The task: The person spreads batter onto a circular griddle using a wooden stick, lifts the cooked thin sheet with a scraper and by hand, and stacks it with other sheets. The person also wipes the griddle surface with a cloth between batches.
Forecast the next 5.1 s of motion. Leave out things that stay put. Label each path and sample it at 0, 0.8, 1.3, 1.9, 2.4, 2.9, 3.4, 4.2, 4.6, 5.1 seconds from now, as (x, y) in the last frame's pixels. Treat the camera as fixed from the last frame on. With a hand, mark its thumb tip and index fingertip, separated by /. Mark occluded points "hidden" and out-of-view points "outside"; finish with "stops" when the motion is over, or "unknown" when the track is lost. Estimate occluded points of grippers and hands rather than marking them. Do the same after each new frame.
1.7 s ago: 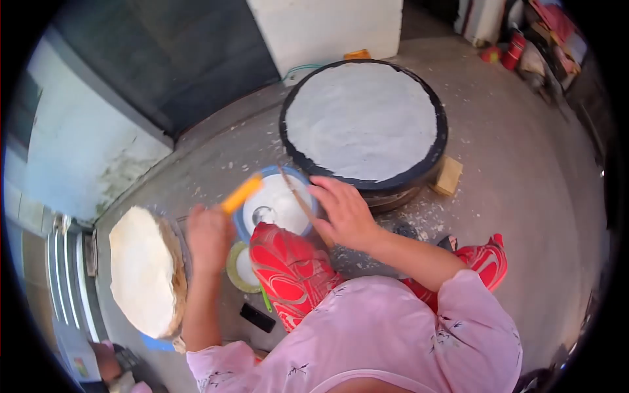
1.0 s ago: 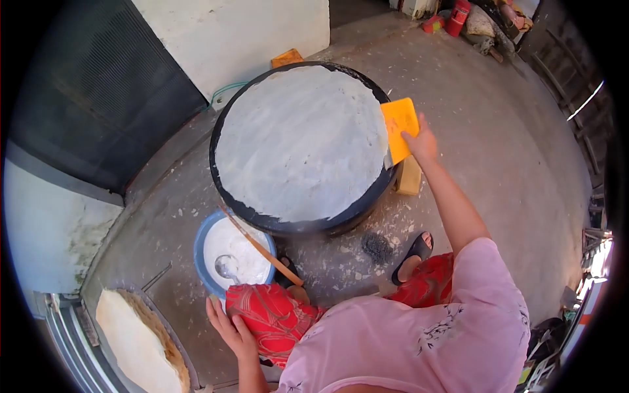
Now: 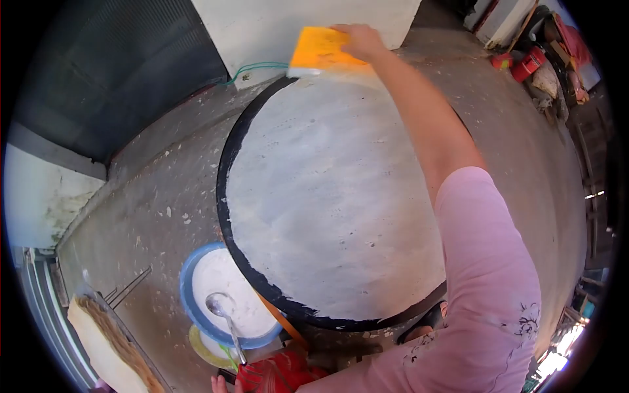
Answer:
yellow scraper: (324, 51) (378, 383) (500, 224) (390, 368) (382, 362) (364, 310) (343, 300) (395, 259) (499, 220) (519, 269)
thin round cooked sheet: (336, 195) (336, 195) (336, 195) (336, 195) (370, 174) (378, 166) (416, 176) (423, 166) (441, 206) (361, 199)
left hand: outside/(237, 381) outside outside (335, 359)/(350, 346) (339, 290)/(335, 285) (344, 257)/(336, 245) (434, 258)/(435, 248) (364, 248)/(359, 236) (379, 363)/(397, 367) (291, 276)/(255, 262)
right hand: (346, 49)/(334, 29) (378, 391)/(376, 387) (500, 229)/(507, 221) (402, 374)/(412, 358) (396, 366)/(390, 363) (372, 322)/(369, 318) (364, 301)/(360, 296) (413, 268)/(404, 259) (501, 231)/(503, 217) (530, 290)/(526, 274)

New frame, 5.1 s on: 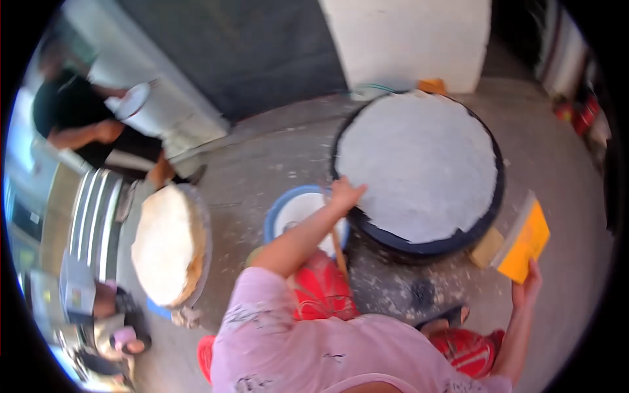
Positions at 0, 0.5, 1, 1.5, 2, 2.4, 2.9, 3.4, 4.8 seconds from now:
yellow scraper: (522, 239) (496, 279) (484, 290) (428, 203) (264, 138) (231, 238) (308, 206) (284, 200) (175, 255)
thin round cooked sheet: (416, 165) (424, 167) (408, 179) (303, 163) (206, 158) (137, 231) (167, 247) (161, 251) (161, 251)
beige cloth: (186, 316) (186, 316) (186, 316) (186, 316) (186, 316) (186, 316) (186, 316) (186, 316) (173, 311)
left hand: (364, 189)/(345, 180) (372, 176)/(372, 177) (333, 184)/(331, 186) (235, 113)/(234, 111) (132, 166)/(134, 158) (125, 287)/(120, 279) (158, 299)/(157, 294) (188, 284)/(178, 272) (156, 311)/(158, 308)
right hand: (532, 261)/(530, 248) (508, 296)/(514, 269) (515, 274)/(506, 266) (443, 160)/(463, 121) (204, 107)/(199, 99) (164, 230)/(148, 217) (284, 180)/(289, 169) (275, 205)/(273, 207) (355, 269)/(353, 266)

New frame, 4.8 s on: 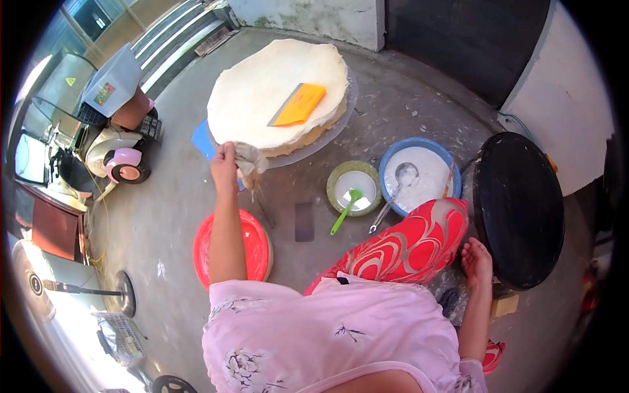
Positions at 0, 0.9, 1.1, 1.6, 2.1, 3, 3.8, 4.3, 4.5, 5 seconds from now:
beige cloth: (250, 161) (458, 298) (476, 324) (479, 387) outside (472, 383) (286, 179) (239, 167) (240, 168) (281, 121)
left hand: (230, 147)/(233, 146) (487, 247)/(494, 262) (530, 286)/(523, 292) (487, 340)/(505, 327) (491, 328)/(507, 324) (475, 323)/(481, 307) (266, 169)/(274, 158) (244, 175)/(227, 173) (236, 169)/(229, 171) (236, 100)/(250, 93)
right hand: (475, 242)/(472, 239) (509, 288)/(518, 250) (468, 383)/(460, 342) outside unknown

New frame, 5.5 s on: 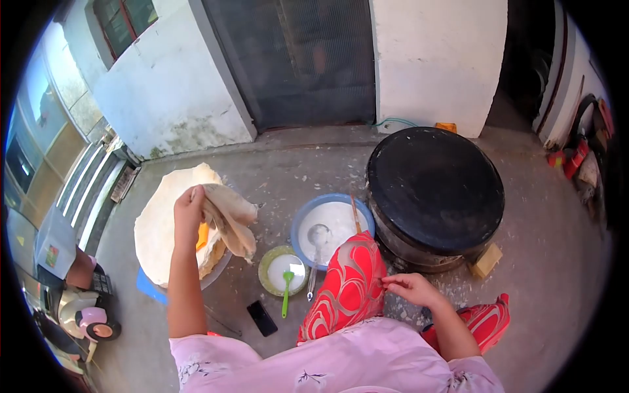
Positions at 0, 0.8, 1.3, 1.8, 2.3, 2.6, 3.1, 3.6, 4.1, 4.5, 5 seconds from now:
wooden spreading stick: (356, 214) (356, 214) (356, 214) (356, 214) (356, 214) (359, 234) (427, 165) (438, 186) (333, 226) (296, 261) (293, 265)
beige cloth: (230, 216) (244, 153) (250, 137) (236, 110) (218, 107) (190, 123) (190, 123) hidden hidden hidden hidden
green plastic brush: (286, 293) (286, 293) (286, 293) (286, 293) (286, 293) (286, 293) (289, 287) (287, 283) (288, 285) (286, 282) (276, 281)
left hand: (202, 188)/(206, 192) (215, 121)/(220, 119) (220, 101)/(226, 101) (212, 75)/(217, 74) (227, 118)/(218, 107) (287, 251)/(288, 239) (289, 293)/(291, 290) (291, 291)/(292, 288) (296, 300)/(283, 291) (282, 300)/(284, 303) (278, 295)/(280, 297)
right hand: (390, 287)/(384, 281) (392, 292)/(387, 284) (392, 294)/(389, 286) (392, 295)/(388, 287) (394, 279)/(392, 278) (369, 269)/(372, 270) (434, 197)/(438, 185) (431, 223)/(432, 207) (367, 239)/(363, 226) (313, 262)/(315, 261) (322, 266)/(313, 263)

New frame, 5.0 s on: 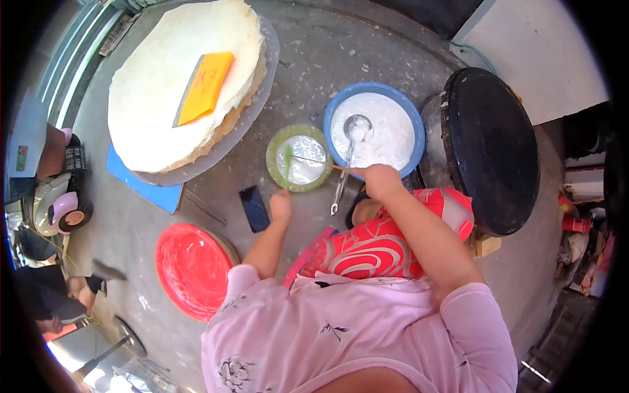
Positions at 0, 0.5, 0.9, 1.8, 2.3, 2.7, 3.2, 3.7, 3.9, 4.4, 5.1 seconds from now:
wooden spreading stick: (327, 164) (335, 170) (347, 168) (517, 173) (523, 190) (533, 193) (535, 189) (536, 186) (534, 186) (532, 184) (537, 195)
green plastic brush: (287, 169) (292, 170) (291, 167) (307, 164) stops
metal ladle: (348, 160) (348, 160) (348, 160) (354, 150) (357, 141) (368, 147) (349, 148) (373, 153) (374, 142) (363, 167) (391, 123)
left hand: (287, 191)/(288, 193) (291, 195)/(292, 199) (292, 191)/(292, 193) (353, 160)/(357, 167) (348, 169)/(343, 167) (352, 164)/(347, 164) (339, 171)/(334, 170) (361, 165)/(355, 163) (361, 167)/(354, 166) (360, 174)/(360, 180) (380, 161)/(388, 166)
right hand: (368, 183)/(356, 173) (365, 182)/(359, 182) (376, 181)/(367, 176) (502, 234)/(501, 219) (489, 244)/(490, 229) (488, 250)/(488, 236) unknown

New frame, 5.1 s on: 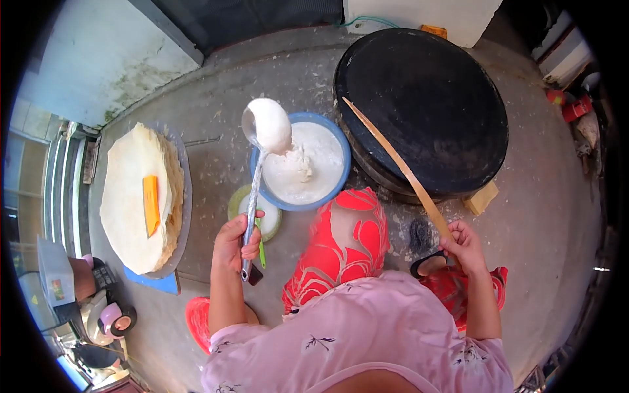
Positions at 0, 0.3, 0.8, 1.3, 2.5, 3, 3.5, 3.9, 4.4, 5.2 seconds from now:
wooden spreading stick: (404, 168) (403, 164) (429, 130) (399, 103) (382, 82) (377, 82) (401, 68) (391, 72) (423, 59) (441, 69)
metal ladle: (258, 172) (268, 150) (341, 74) (349, 90) (333, 61) (294, 152) (299, 167) stops
left hand: (244, 218)/(260, 214) (252, 191)/(271, 185) (335, 107)/(346, 106) (356, 120)/(352, 111) (319, 85)/(343, 77) (288, 172)/(302, 165) (294, 184)/(306, 178) stops
right hand: (443, 238)/(443, 229) (440, 236)/(439, 229) (452, 198)/(458, 178) (432, 156)/(430, 135) (421, 127)/(414, 108) (419, 127)/(414, 105) (423, 116)/(421, 97) (418, 114)/(415, 97) (440, 106)/(439, 89) (447, 107)/(450, 91)

